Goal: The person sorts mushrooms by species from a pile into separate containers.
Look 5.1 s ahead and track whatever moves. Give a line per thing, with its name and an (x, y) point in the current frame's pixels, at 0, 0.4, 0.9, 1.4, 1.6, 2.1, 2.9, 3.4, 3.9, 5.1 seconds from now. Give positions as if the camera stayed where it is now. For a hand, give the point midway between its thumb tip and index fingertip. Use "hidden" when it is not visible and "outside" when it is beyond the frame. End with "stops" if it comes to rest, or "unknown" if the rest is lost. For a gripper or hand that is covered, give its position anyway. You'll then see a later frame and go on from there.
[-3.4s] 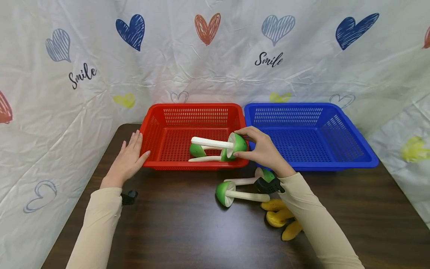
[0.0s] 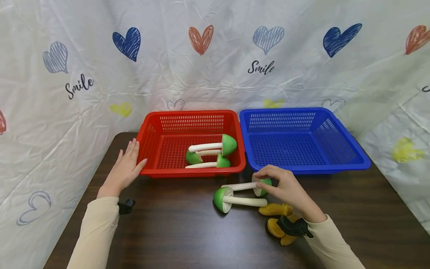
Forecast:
green-capped mushroom with white stem: (236, 200) (236, 200) (236, 200) (236, 200) (236, 200) (236, 200) (236, 200) (233, 198) (230, 193) (221, 181)
right hand: (261, 183) (266, 196) (264, 200) (262, 203) (262, 203) (260, 203) (260, 204) (259, 200) (257, 195) (250, 184)

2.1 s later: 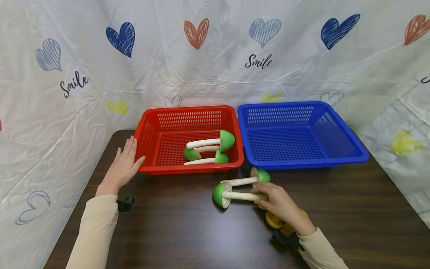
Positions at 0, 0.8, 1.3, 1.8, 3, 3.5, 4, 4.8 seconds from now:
green-capped mushroom with white stem: (235, 196) (235, 196) (232, 193) (229, 188) (219, 177) (214, 174) (208, 170) (198, 155)
right hand: (259, 198) (259, 199) (257, 195) (255, 191) (248, 180) (243, 176) (237, 172) (225, 156)

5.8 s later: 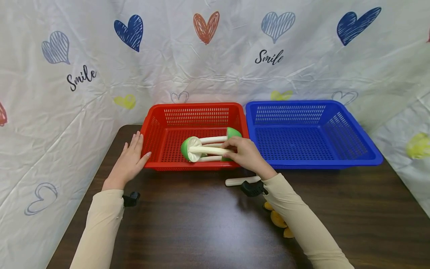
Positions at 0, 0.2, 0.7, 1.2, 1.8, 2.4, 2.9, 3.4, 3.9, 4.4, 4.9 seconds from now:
green-capped mushroom with white stem: (251, 179) (251, 179) (251, 179) (251, 179) (251, 179) (251, 179) (251, 179) (251, 179) (257, 188) stops
right hand: (227, 152) (227, 152) (233, 151) (248, 154) (268, 166) (284, 178) (286, 180) (278, 178) (275, 183) (272, 186) (272, 186)

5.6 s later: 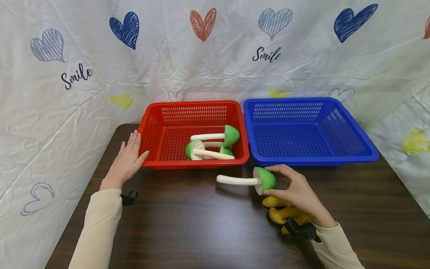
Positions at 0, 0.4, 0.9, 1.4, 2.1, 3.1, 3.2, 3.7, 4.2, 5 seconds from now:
green-capped mushroom with white stem: (252, 182) (252, 177) (248, 167) (237, 158) (223, 148) (216, 144) (217, 143) (219, 139) stops
right hand: (271, 181) (272, 178) (269, 167) (258, 155) (241, 145) (235, 138) (235, 138) (240, 136) (253, 142) (326, 138)

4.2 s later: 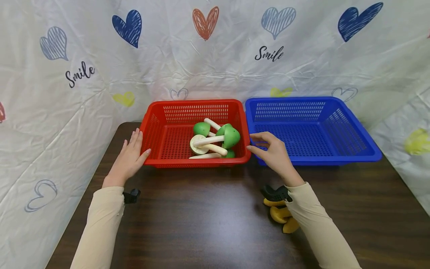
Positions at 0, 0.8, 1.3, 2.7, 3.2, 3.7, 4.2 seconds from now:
right hand: (255, 142) (328, 139) (360, 136) (358, 140) stops

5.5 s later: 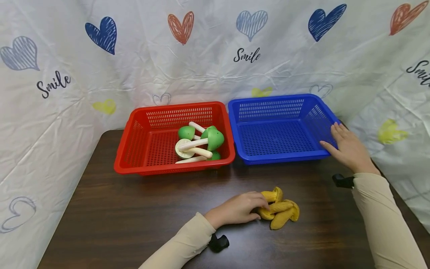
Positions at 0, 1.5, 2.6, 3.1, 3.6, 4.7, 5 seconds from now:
yellow mushroom with thick stem: (275, 208) (274, 207) (269, 194) (265, 177) (261, 167) (258, 148) (258, 143)
left hand: (271, 216) (271, 215) (267, 202) (263, 188) (261, 179) (262, 158) (263, 150)

